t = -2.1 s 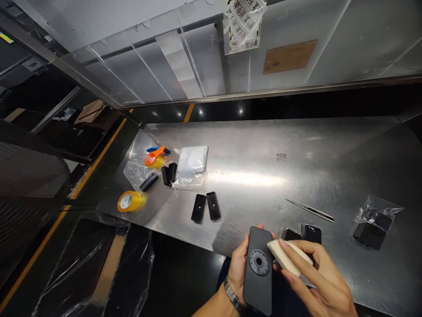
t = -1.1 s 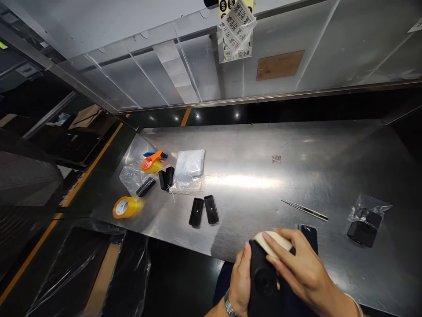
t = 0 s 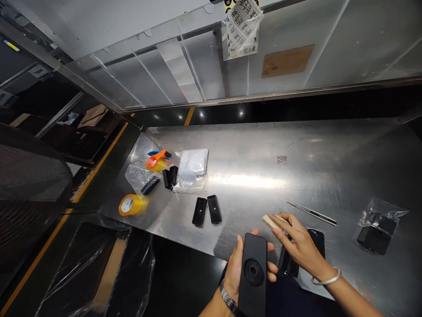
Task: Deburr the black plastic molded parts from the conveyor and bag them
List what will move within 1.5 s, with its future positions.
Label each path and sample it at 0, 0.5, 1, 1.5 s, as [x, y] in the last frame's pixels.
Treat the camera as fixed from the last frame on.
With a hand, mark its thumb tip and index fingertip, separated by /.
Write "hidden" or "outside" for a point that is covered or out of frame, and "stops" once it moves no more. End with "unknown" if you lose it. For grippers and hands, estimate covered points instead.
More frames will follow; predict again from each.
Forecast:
black plastic molded housing: [253, 273] [243, 263] [268, 272] [278, 272]
beige fan-shaped sponge: [272, 222] [259, 222] [267, 222] [267, 222]
right hand: [274, 229]/[267, 215] [260, 224]/[260, 215] [277, 257]/[265, 245] [298, 231]/[287, 232]

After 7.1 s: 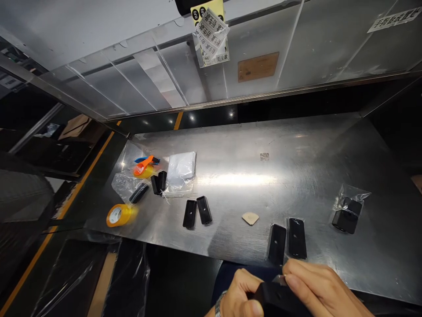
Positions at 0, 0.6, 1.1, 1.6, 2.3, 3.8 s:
black plastic molded housing: [280, 301] [278, 302] [282, 303] [268, 293] [251, 276] [248, 276]
deburring knife: [282, 280] [281, 288] [285, 279] [284, 268] [278, 253] [276, 248]
left hand: [260, 304]/outside [267, 313]/[257, 311] [271, 315]/outside [254, 280]/outside [230, 247]/[269, 290] [233, 262]/[271, 298]
right hand: [286, 277]/[303, 305] [281, 279]/[307, 308] [284, 274]/[302, 302] [279, 289]/[259, 270] [262, 257]/[246, 238] [260, 249]/[258, 252]

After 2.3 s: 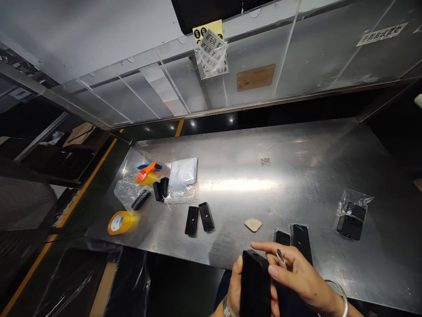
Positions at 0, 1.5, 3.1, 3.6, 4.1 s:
black plastic molded housing: [256, 285] [253, 284] [263, 294] [263, 294] [270, 286]
deburring knife: [282, 260] [280, 254] [286, 269] [289, 269] [292, 268]
left hand: [233, 254]/[274, 300] [237, 270]/[276, 308] outside/[271, 286] outside/[263, 273] [278, 312]/[263, 258]
right hand: [266, 264]/[249, 245] [264, 256]/[262, 260] [292, 275]/[277, 258] unknown

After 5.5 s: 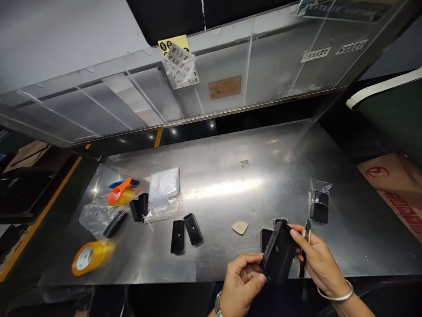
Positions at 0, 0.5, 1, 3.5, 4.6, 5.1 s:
black plastic molded housing: [280, 252] [320, 253] [318, 248] stops
deburring knife: [305, 247] [332, 234] [347, 227] [404, 241] hidden [321, 221]
black plastic molded housing: hidden hidden hidden [309, 247] [265, 257] [261, 265]
left hand: [266, 278]/[263, 258] [264, 251]/[263, 238] [273, 242]/[268, 229] [309, 237]/[299, 220] [245, 229]/[267, 235] [245, 236]/[264, 237]
right hand: [290, 230]/[285, 226] [318, 233]/[316, 231] [330, 225]/[330, 224] unknown

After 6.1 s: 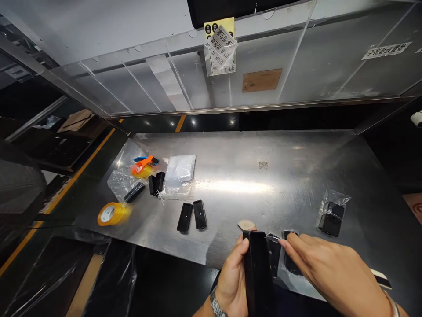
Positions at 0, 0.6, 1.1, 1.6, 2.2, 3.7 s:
deburring knife: [282, 241] [277, 240] [277, 246] [276, 247] [279, 251] [294, 258]
black plastic molded housing: [258, 271] [257, 271] [256, 273] [256, 276] [257, 278] [252, 250]
left hand: [250, 236]/[254, 233] [253, 240]/[253, 234] [250, 242]/[251, 231] [251, 244]/[252, 233] [252, 246]/[253, 234] [235, 226]/[250, 224]
right hand: [285, 243]/[297, 256] [284, 243]/[294, 255] [282, 243]/[293, 257] [282, 244]/[294, 257] [284, 248]/[295, 262] [298, 265]/[286, 253]

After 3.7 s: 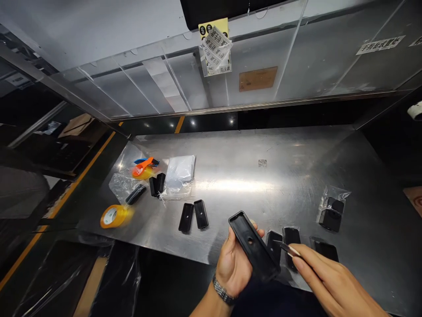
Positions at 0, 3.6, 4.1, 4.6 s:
black plastic molded housing: [253, 246] [267, 244] [266, 243] [277, 252]
left hand: [235, 223]/[251, 221] [269, 263]/[262, 244] [272, 266]/[262, 244] [271, 273]/[258, 230]

